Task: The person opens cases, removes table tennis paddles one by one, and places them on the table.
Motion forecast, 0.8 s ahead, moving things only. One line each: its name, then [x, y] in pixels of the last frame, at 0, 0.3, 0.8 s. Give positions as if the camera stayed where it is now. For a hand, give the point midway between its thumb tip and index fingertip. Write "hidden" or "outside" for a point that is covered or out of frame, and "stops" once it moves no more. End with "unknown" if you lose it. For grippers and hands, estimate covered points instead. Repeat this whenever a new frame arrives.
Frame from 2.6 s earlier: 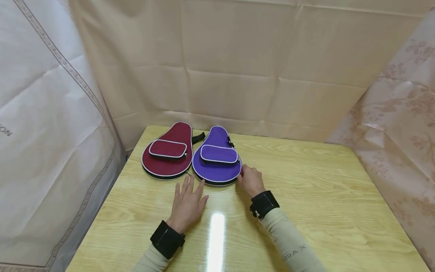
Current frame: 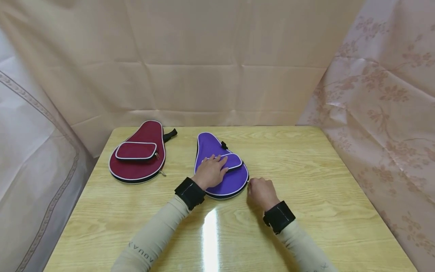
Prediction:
right hand: [252, 188] [244, 199] [235, 203]

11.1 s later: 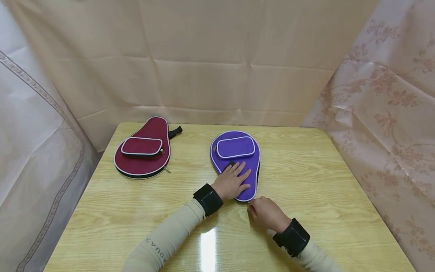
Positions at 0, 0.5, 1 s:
right hand: [251, 210] [235, 210] [235, 210]

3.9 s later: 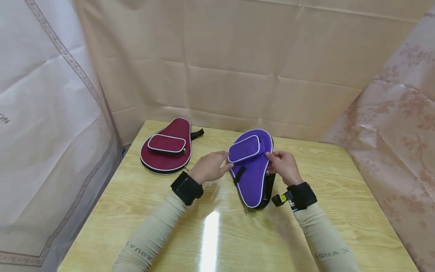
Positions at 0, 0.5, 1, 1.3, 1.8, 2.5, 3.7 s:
purple paddle case: [251, 166] [237, 167] [233, 168] [231, 166] [232, 167] [231, 168] hidden
left hand: [233, 159] [213, 155] [201, 158] [205, 153] stops
right hand: [267, 156] [228, 154] [208, 167] [209, 172] [237, 168] [252, 170] unknown

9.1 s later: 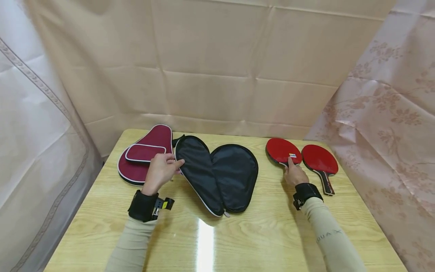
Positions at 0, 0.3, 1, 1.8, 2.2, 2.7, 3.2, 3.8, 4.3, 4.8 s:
purple paddle case: [215, 175] [215, 174] [215, 174] [215, 174] [215, 173] [216, 172] [218, 173] [228, 166] [226, 169] [226, 169]
left hand: [182, 159] [182, 160] [182, 161] [182, 161] [183, 159] [185, 157] [188, 155] [195, 161] [197, 164] [201, 168]
right hand: [288, 162] [288, 162] [287, 162] [287, 162] [247, 165] [199, 182] [202, 184] [231, 171] [242, 182] [243, 185]

